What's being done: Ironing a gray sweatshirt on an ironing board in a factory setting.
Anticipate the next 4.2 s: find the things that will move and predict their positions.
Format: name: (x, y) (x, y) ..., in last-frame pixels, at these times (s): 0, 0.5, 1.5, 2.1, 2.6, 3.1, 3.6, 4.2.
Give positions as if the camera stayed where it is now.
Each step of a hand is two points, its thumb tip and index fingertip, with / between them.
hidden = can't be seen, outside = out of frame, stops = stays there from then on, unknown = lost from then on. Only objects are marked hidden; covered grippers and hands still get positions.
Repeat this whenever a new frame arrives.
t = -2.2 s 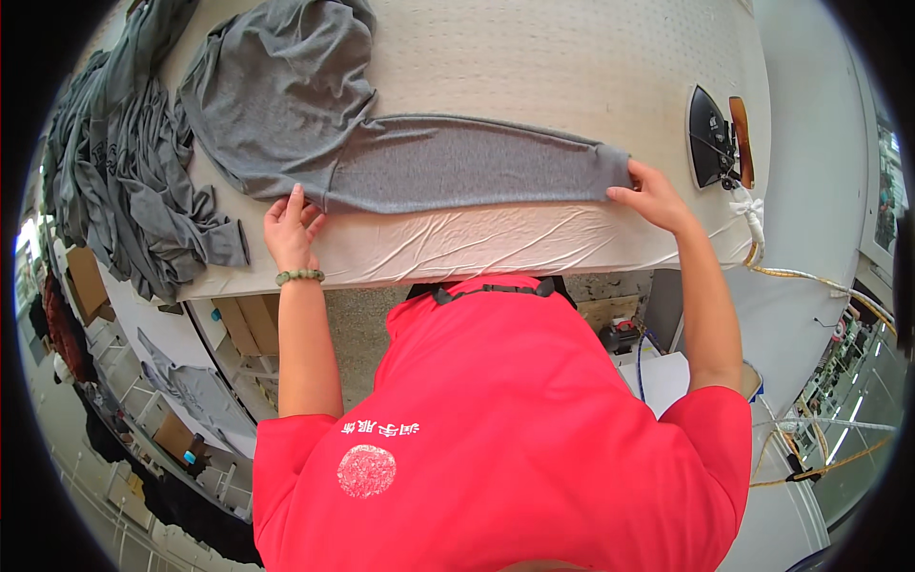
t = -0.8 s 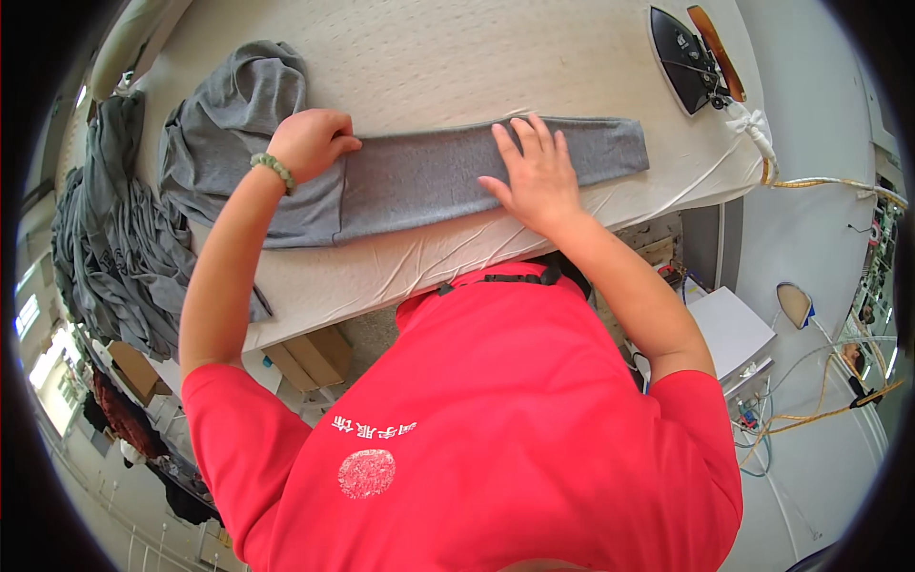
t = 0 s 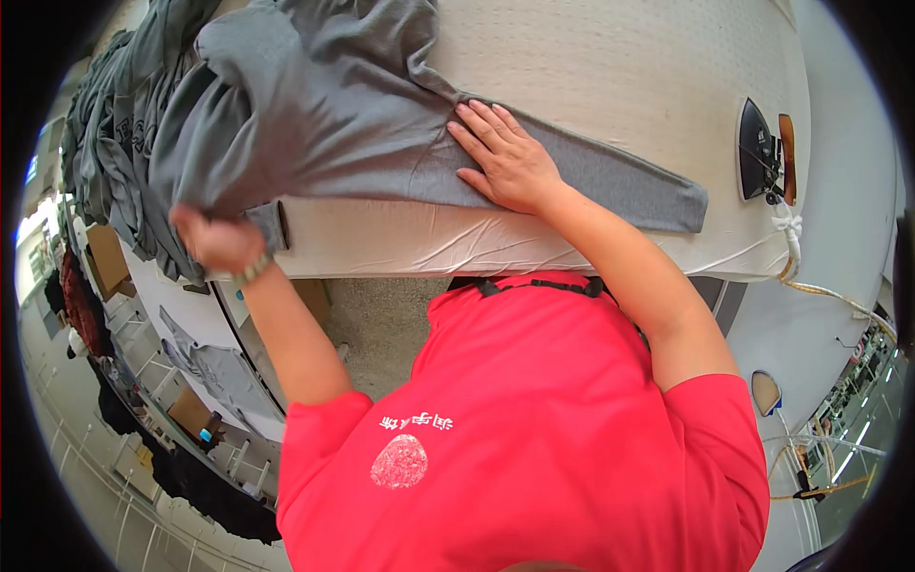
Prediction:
gray hooded sweatshirt: (336, 122) (354, 130) (382, 127) (346, 127) (369, 129) (384, 120) (390, 119) (384, 132)
left hand: (184, 205)/(192, 184) (375, 204)/(375, 204) (579, 185)/(602, 164) (487, 145)/(485, 121) (589, 181)/(601, 150) (658, 208)/(674, 182) (671, 208)/(687, 182) (677, 222)/(688, 179)
right hand: (461, 171)/(451, 123) (448, 184)/(433, 143) (682, 210)/(683, 189) (695, 216)/(683, 190) (687, 215)/(676, 187) (679, 210)/(676, 182) (681, 216)/(685, 205) (758, 150)/(768, 140)

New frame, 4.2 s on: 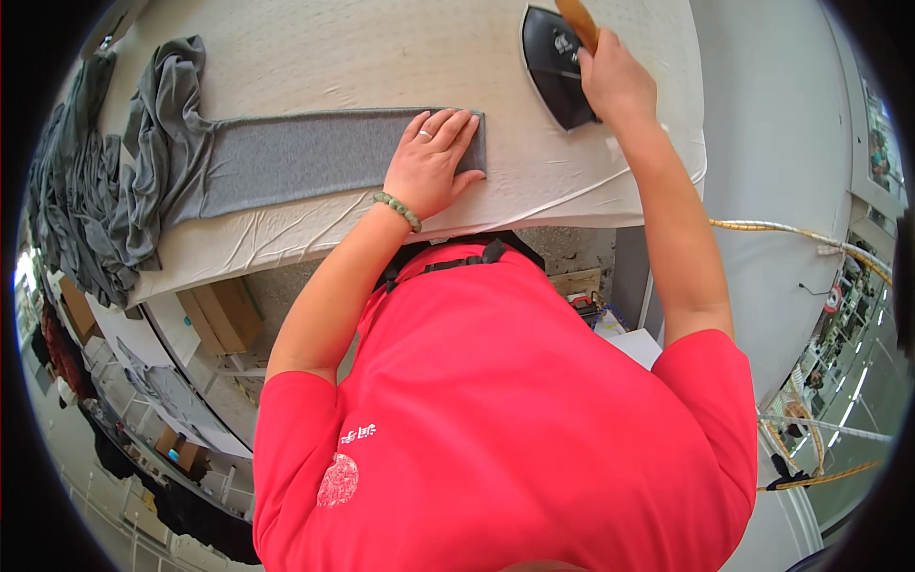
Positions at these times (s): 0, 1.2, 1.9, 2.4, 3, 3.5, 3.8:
gray hooded sweatshirt: (186, 154) (186, 154) (202, 191) (178, 176) (201, 156) (151, 138) (215, 183)
black steam iron with wooden handle: (565, 60) (477, 124) (279, 134) (210, 137) (390, 127) (587, 58) (577, 45)
left hand: (478, 173)/(474, 118) (361, 144)/(350, 114) (223, 114)/(219, 111) (181, 225)/(177, 223) (168, 221)/(178, 213) (89, 204)/(110, 165) (122, 333)/(134, 275)
right hand: (585, 58)/(601, 42) (488, 125)/(492, 100) (297, 129)/(297, 107) (226, 130)/(231, 110) (400, 119)/(419, 98) (598, 36)/(618, 30) outside/(451, 8)

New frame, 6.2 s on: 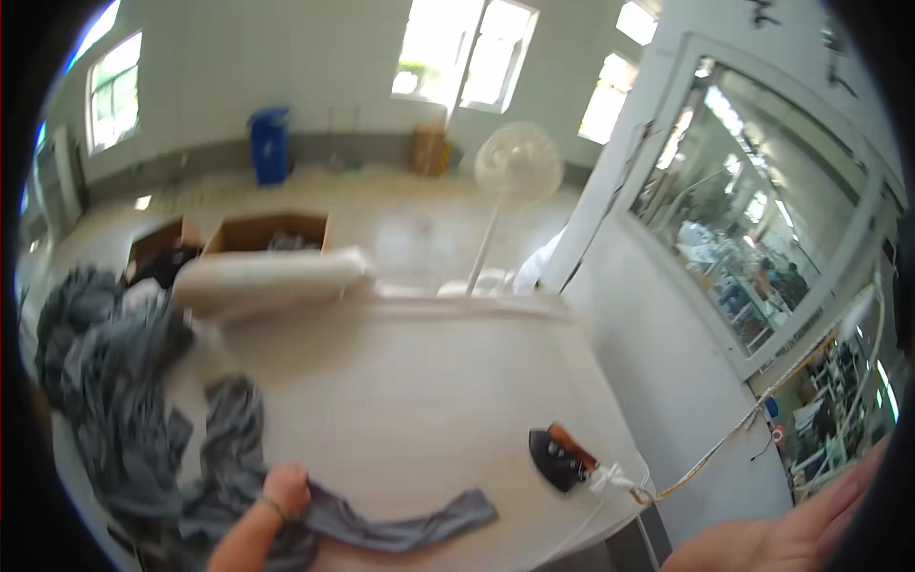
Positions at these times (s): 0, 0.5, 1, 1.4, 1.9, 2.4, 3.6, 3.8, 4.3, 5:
gray hooded sweatshirt: (250, 479) (245, 482) (252, 482) (279, 508) (272, 500) (298, 485) (278, 487) (273, 490) (279, 494) (269, 494)
left hand: (306, 488)/(304, 480) (306, 472)/(304, 469) (302, 475)/(301, 471) (286, 474)/(285, 472) (242, 471)/(242, 470) (309, 434)/(305, 434) (322, 520)/(333, 513) (367, 537)/(375, 524) (393, 537)/(398, 521) (351, 524)/(352, 516)

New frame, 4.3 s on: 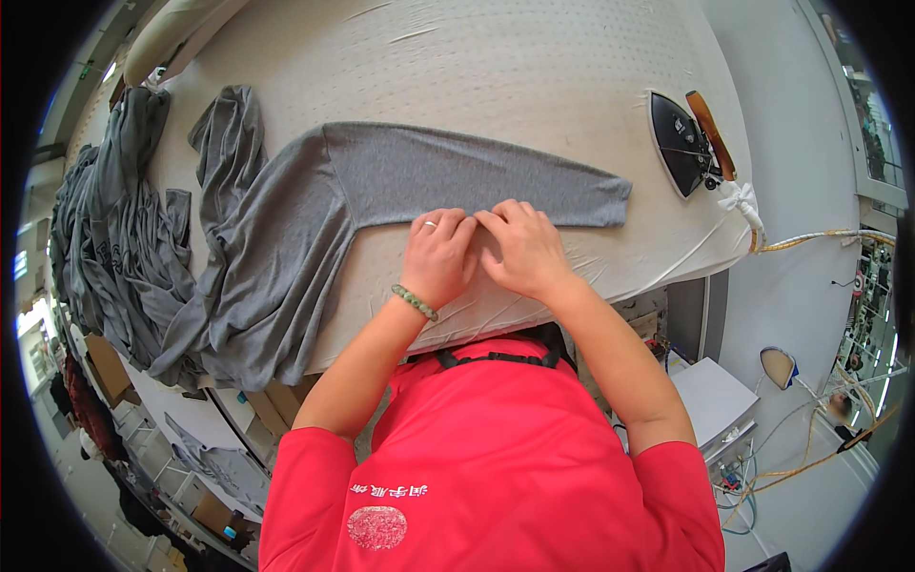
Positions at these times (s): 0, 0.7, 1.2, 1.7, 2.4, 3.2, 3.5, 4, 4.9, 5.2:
black steam iron with wooden handle: (688, 142) (688, 142) (688, 142) (688, 142) (688, 142) (659, 181) (641, 213) (569, 216) (396, 235) (359, 176)
left hand: (464, 247)/(469, 220) (403, 241)/(402, 227) (432, 196)/(434, 178) (442, 204)/(448, 167) (594, 234)/(600, 211) (602, 247)/(611, 223) (603, 247)/(608, 227) (521, 237)/(523, 222) (327, 260)/(323, 242) (221, 257)/(204, 248)
right hand: (490, 248)/(484, 220) (443, 197)/(430, 178) (618, 204)/(625, 200) (611, 211)/(607, 193) (626, 206)/(625, 183) (665, 167)/(671, 158) (650, 205)/(654, 189) unknown

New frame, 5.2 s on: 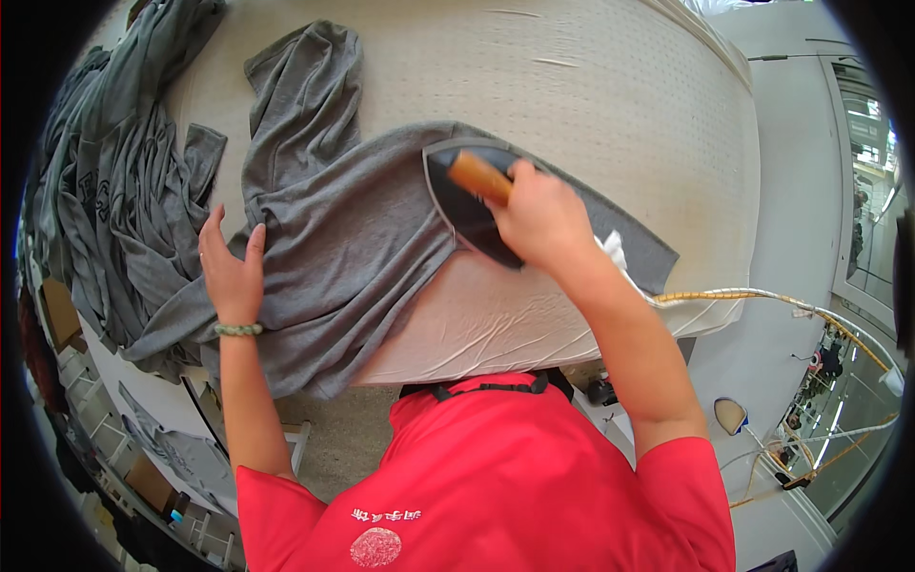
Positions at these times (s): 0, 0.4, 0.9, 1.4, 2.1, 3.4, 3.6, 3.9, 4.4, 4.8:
gray hooded sweatshirt: (350, 236) (348, 228) (375, 294) (483, 282) (482, 282) (465, 331) (456, 324) (447, 288) (847, 185) (640, 216)
black steam iron with wooden handle: (486, 193) (642, 203) (710, 218) stops
left hand: (258, 231)/(235, 213) (221, 263)/(209, 258) (160, 217)/(165, 227) (380, 333)/(371, 328) (391, 347)/(377, 345) (427, 466)/(416, 457) (413, 462)/(404, 459) (131, 436)/(113, 429) unknown
right hand: (498, 203)/(516, 188) (656, 191)/(666, 195) (603, 205)/(616, 190) (697, 297)/(701, 292) (609, 239)/(609, 230) (540, 248)/(536, 242) (530, 236)/(526, 233) (776, 182)/(767, 162) unknown

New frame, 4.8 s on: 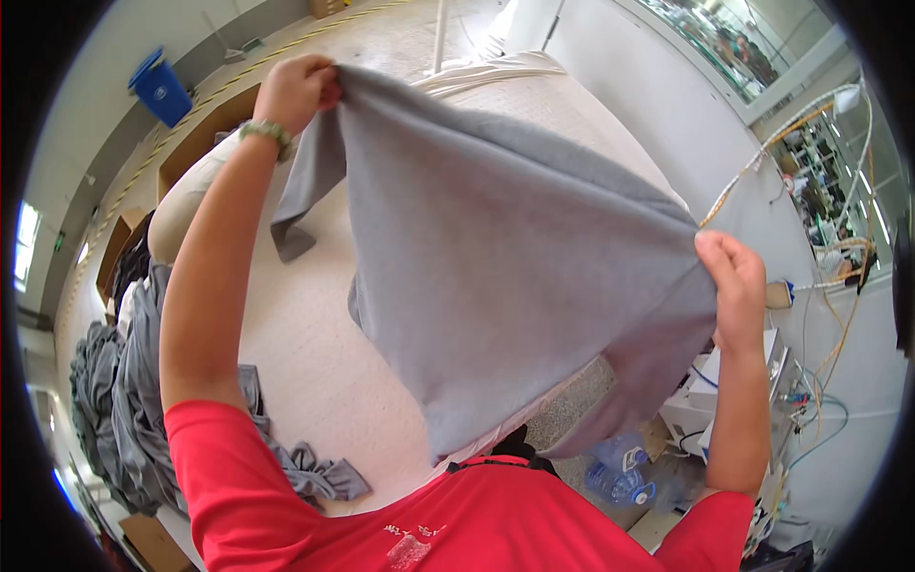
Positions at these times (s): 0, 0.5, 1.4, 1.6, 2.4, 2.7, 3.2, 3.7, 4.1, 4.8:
gray hooded sweatshirt: (500, 257) (584, 175) (582, 128) (581, 130) (442, 265) (457, 264) (448, 283) (457, 281) (476, 284) (444, 293)
left hand: (327, 66)/(337, 63) outside outside outside (297, 250)/(304, 242) (433, 321)/(427, 297) (288, 408)/(287, 393) (434, 430)/(435, 428) (421, 460)/(425, 457) (317, 328)/(304, 334)
right hand: (709, 242)/(696, 235) (823, 254)/(802, 226) (781, 190)/(766, 186) (761, 241)/(749, 238) (417, 426)/(425, 423) (409, 432)/(410, 425) (461, 431)/(447, 422) (573, 291)/(573, 284) (592, 272)/(594, 270) (573, 272)/(573, 265)

